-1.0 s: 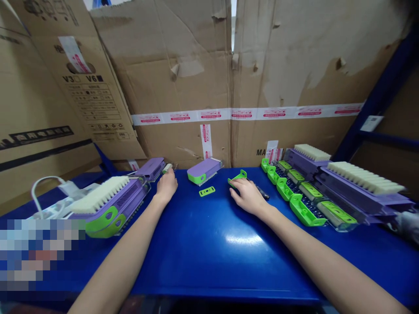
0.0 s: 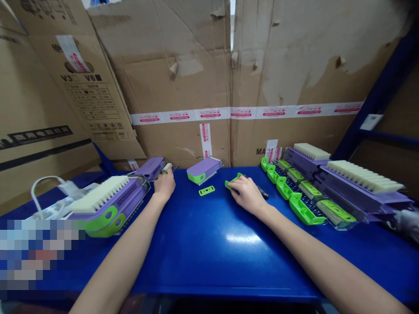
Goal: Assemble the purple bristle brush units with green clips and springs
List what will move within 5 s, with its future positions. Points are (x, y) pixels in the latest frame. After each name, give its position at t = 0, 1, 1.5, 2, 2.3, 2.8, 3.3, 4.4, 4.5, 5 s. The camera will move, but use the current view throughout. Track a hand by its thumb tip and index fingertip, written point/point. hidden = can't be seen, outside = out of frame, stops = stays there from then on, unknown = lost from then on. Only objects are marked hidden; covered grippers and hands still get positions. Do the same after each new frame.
green U-shaped end clip: (236, 179) (226, 178) (221, 172) (178, 167) stops
left hand: (171, 177)/(170, 173) (182, 167)/(175, 163) (218, 185)/(215, 187) (176, 173)/(175, 173) (176, 174)/(174, 173) (180, 175)/(179, 173) (180, 173)/(178, 172) (207, 175)/(202, 175) (209, 187)/(204, 185) (205, 201)/(202, 198)

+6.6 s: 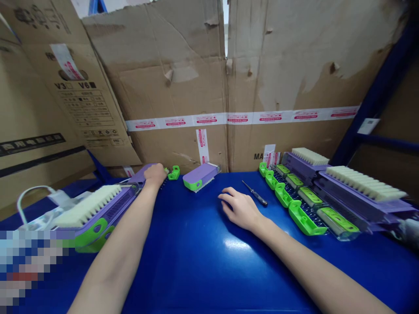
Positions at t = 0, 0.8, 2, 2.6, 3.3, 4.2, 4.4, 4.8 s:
purple bristle brush unit: (200, 177) (207, 184) (195, 188) (197, 189) (199, 185) (212, 188) (218, 189) (221, 191)
clear plastic cover: (215, 168) (224, 183) (228, 191) (230, 189) (227, 184) hidden hidden hidden
white roller with green ends: hidden (222, 179) (217, 189) (220, 192) (215, 183) (199, 167) (204, 171) (204, 177)
left hand: (165, 172)/(160, 171) (203, 193)/(203, 176) (220, 207)/(215, 177) (222, 204)/(222, 181) (222, 194)/(213, 171) (202, 169)/(203, 165) (208, 175)/(208, 170) (204, 177)/(209, 177)
right hand: (224, 202)/(218, 198) (225, 195)/(222, 182) (225, 197)/(228, 187) (228, 197)/(231, 177) (228, 198)/(229, 178) (217, 207)/(225, 173) (221, 202)/(230, 170) (224, 201)/(230, 171)

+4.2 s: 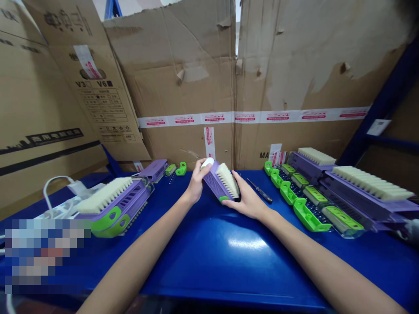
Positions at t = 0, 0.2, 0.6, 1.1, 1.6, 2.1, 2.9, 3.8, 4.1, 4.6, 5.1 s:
purple bristle brush unit: (221, 182) (226, 183) (228, 186) (224, 190) (223, 184) (221, 194) (189, 170) (201, 183) (197, 179) (199, 178) (202, 179)
black screwdriver: (261, 192) (261, 192) (258, 190) (255, 187) (253, 185) (250, 185) (251, 183) (244, 177) (245, 178) (242, 180) (241, 178)
white roller with green ends: (208, 163) (212, 167) (212, 173) (205, 185) (203, 176) (199, 191) (199, 163) (224, 183) (218, 180) (221, 179) (224, 179)
left hand: (210, 164)/(211, 161) (216, 170)/(216, 166) (212, 173)/(216, 173) (213, 177)/(212, 177) (203, 169)/(203, 166) (202, 200)/(207, 184) (203, 174)/(196, 153) (223, 190)/(225, 175) (216, 185)/(217, 174) (222, 180)/(221, 171) (227, 178)/(226, 172)
right hand: (224, 201)/(232, 170) (227, 196)/(236, 167) (230, 196)/(237, 168) (236, 185)/(237, 167) (257, 195)/(253, 187) (254, 195)/(251, 185) (253, 190)/(251, 180) (245, 179)/(241, 173) (244, 177)/(239, 177) stops

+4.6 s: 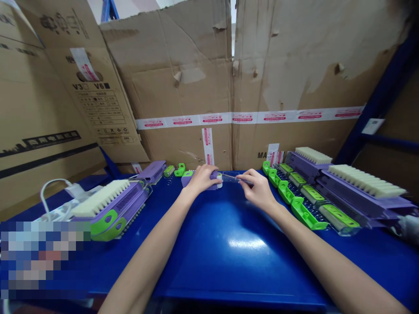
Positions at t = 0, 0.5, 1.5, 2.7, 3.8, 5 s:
black screwdriver: (240, 180) (238, 178) (234, 182) (250, 179) (250, 184) (249, 183)
white roller with green ends: (219, 179) (223, 179) (223, 179) (222, 174) (220, 170) (218, 165)
left hand: (221, 180)/(219, 171) (225, 179)/(224, 172) (226, 178)/(224, 174) (225, 177)/(222, 173) (223, 172)/(220, 168) (219, 161)/(215, 161)
right hand: (241, 180)/(234, 178) (243, 179)/(236, 179) (239, 187)/(234, 179) (252, 182)/(251, 171) (253, 188)/(252, 177) (253, 189)/(251, 178)

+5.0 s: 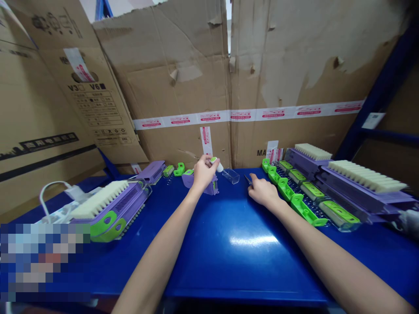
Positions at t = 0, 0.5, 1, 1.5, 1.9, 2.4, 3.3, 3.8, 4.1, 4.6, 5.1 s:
clear plastic cover: (231, 176) (231, 176) (231, 176) (231, 176) (231, 176) (231, 176) (238, 179) (236, 181) (238, 172) (169, 167) hidden
white roller with green ends: (217, 164) (210, 165) (211, 168) (226, 163) (234, 167) (234, 174) (237, 177) (236, 180) (237, 171) (169, 165) hidden
left hand: (218, 159)/(214, 160) (210, 157)/(206, 160) (211, 159)/(208, 162) (229, 167)/(229, 161) (232, 174)/(238, 173) (231, 176)/(236, 172) (236, 178)/(238, 174) (232, 188)/(239, 176) (236, 178)/(239, 170) (170, 163)/(165, 163) (162, 176)/(162, 173)

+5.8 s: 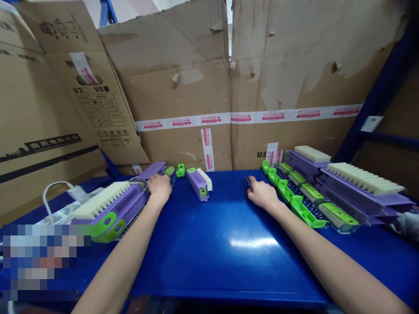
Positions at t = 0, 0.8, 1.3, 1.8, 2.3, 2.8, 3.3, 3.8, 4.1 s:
purple bristle brush unit: (199, 183) (199, 183) (202, 185) (214, 178) (208, 175) (211, 178) (221, 183) (222, 182) (228, 181)
black screwdriver: (249, 182) (248, 182) (248, 182) (248, 182) (236, 186) (241, 180) (246, 184) hidden hidden
left hand: (166, 182)/(163, 181) (177, 169)/(174, 171) (208, 172)/(194, 170) (210, 170)/(201, 165) (200, 171)/(201, 173) (203, 173)/(200, 172) (214, 178)/(211, 176) (216, 180)/(210, 175) (223, 184)/(216, 181)
right hand: (252, 189)/(250, 178) (252, 189)/(250, 178) (251, 189)/(250, 178) (251, 188)/(249, 177) (236, 190)/(228, 184) (242, 185)/(235, 179) (249, 189)/(245, 182) (240, 181)/(244, 173) (233, 189)/(240, 170)

